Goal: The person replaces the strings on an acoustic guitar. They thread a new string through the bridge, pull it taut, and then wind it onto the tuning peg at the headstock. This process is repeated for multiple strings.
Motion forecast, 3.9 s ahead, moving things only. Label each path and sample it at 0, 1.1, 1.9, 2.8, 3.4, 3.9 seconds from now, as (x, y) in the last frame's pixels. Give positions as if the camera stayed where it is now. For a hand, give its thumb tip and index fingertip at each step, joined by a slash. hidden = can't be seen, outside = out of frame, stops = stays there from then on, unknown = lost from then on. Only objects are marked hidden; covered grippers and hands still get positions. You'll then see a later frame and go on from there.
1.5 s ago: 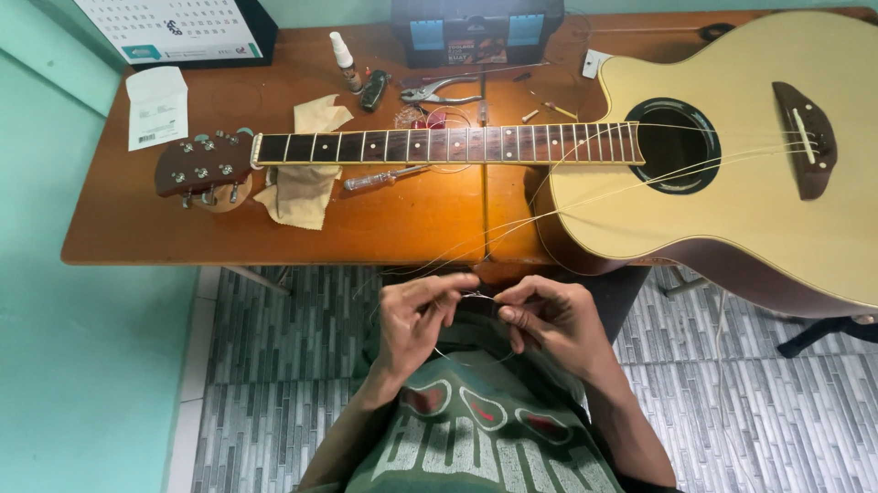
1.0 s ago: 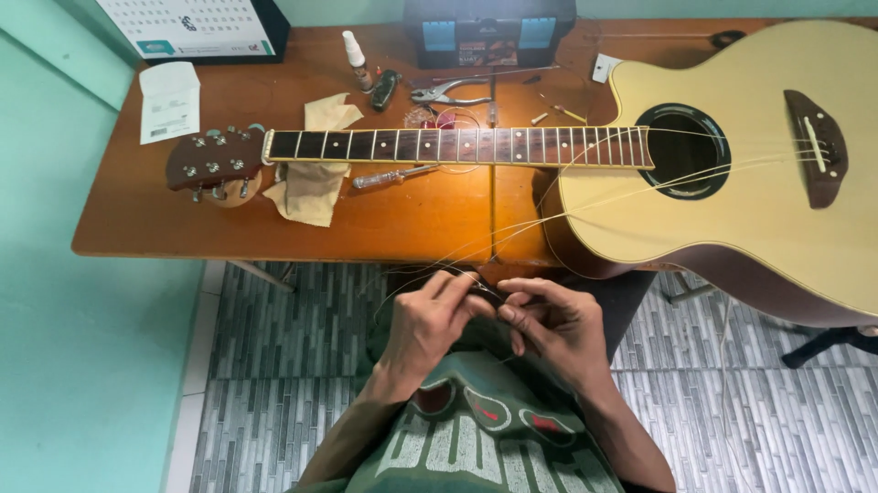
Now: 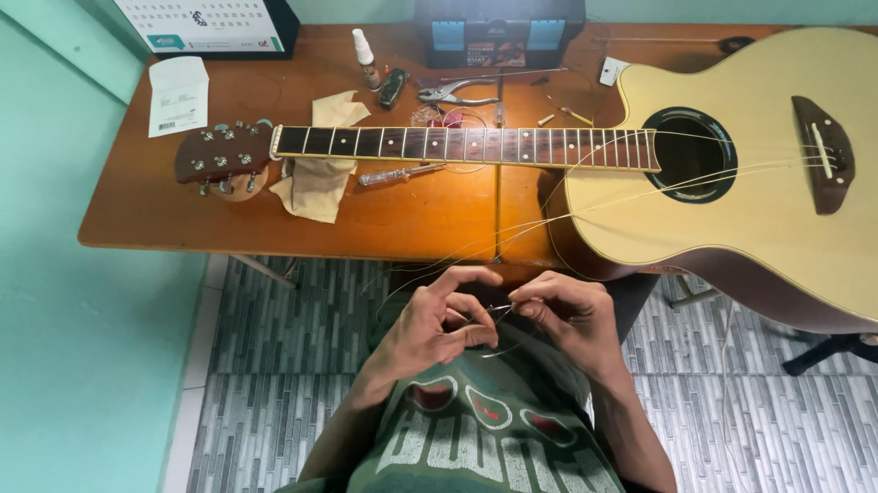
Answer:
thin metal guitar string: (499, 310) (511, 290) (526, 309) (483, 297) (496, 295) (500, 296)
left hand: (496, 339)/(498, 284) (456, 288)/(505, 270) (431, 351)/(409, 385) (457, 273)/(478, 279) (480, 283)/(495, 276) (492, 289)/(503, 301)
right hand: (514, 304)/(508, 297) (517, 298)/(525, 240) (553, 293)/(546, 306) (546, 297)/(518, 294) (545, 293)/(532, 292) (543, 300)/(531, 248)

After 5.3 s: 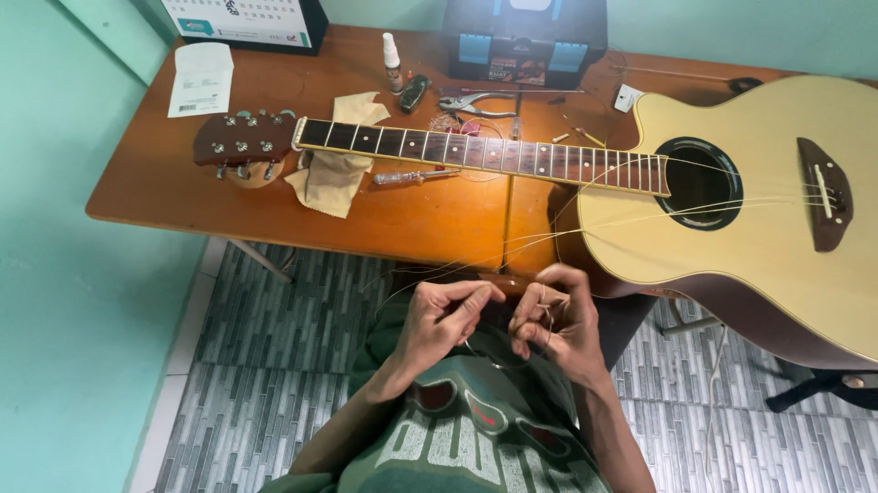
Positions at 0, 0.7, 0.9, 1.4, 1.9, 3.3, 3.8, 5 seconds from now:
thin metal guitar string: (505, 310) (496, 311) (495, 315) (490, 299) (497, 324) (493, 294) (437, 287) (506, 301)
left hand: (486, 289)/(501, 293) (485, 296)/(497, 300) (479, 309)/(492, 320) (481, 303)/(496, 318) (487, 308)/(504, 321) (475, 291)/(497, 310) (396, 257)/(421, 274) (477, 285)/(496, 304)
right hand: (520, 323)/(541, 274) (533, 299)/(519, 273) (557, 318)/(568, 259) (506, 305)/(510, 274) (498, 323)/(493, 295) (521, 320)/(532, 259) (580, 285)/(530, 251) (510, 295)/(512, 262)

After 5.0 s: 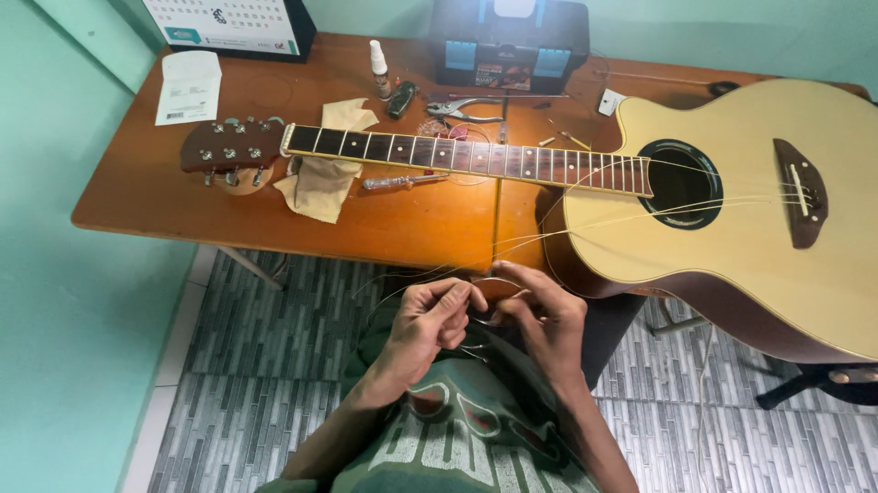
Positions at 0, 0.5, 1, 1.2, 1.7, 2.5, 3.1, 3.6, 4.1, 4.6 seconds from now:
thin metal guitar string: (494, 301) (490, 303) (478, 299) (453, 294) (396, 285) (472, 317) (480, 289) (478, 307) (477, 343) (455, 383)
left hand: (465, 286)/(484, 304) (467, 290)/(481, 298) (467, 291)/(474, 323) (438, 276)/(450, 310) (368, 262)/(386, 293) (448, 273)/(478, 290) (432, 270)/(468, 268) (398, 299)/(494, 304) (360, 313)/(421, 257) (297, 321)/(394, 225)
right hand: (498, 295)/(500, 262) (611, 288)/(517, 316) (496, 290)/(488, 255) (476, 307)/(496, 246) (673, 438)/(599, 448) (507, 297)/(478, 290) (704, 308)/(600, 240) (495, 317)/(484, 298) (581, 415)/(530, 421) (720, 426)/(618, 388)

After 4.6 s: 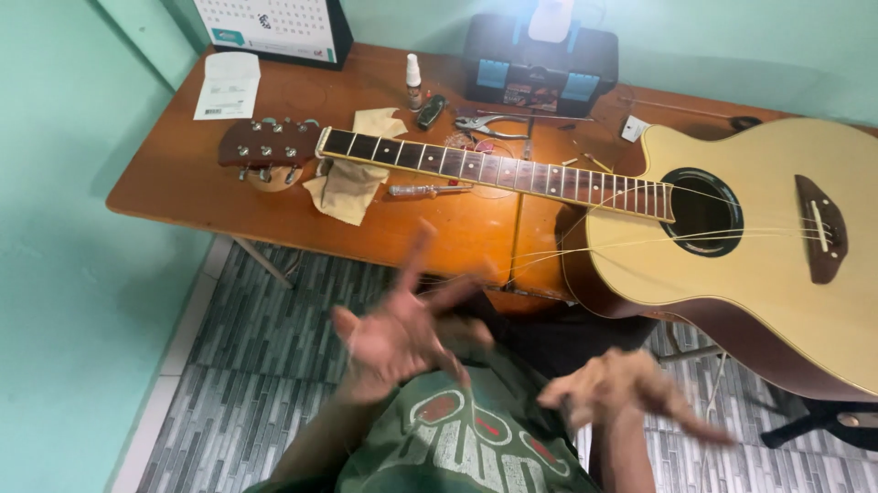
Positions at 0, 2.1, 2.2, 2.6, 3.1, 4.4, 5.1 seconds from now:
thin metal guitar string: (480, 383) (568, 294) (555, 309) (477, 324) (513, 355) (439, 359) (480, 308)
right hand: (742, 448)/(646, 399) (589, 317)/(577, 325) (581, 317)/(566, 299) (517, 426)/(508, 408) (527, 375)/(532, 343) (495, 380)/(495, 371) (538, 330)/(529, 283)

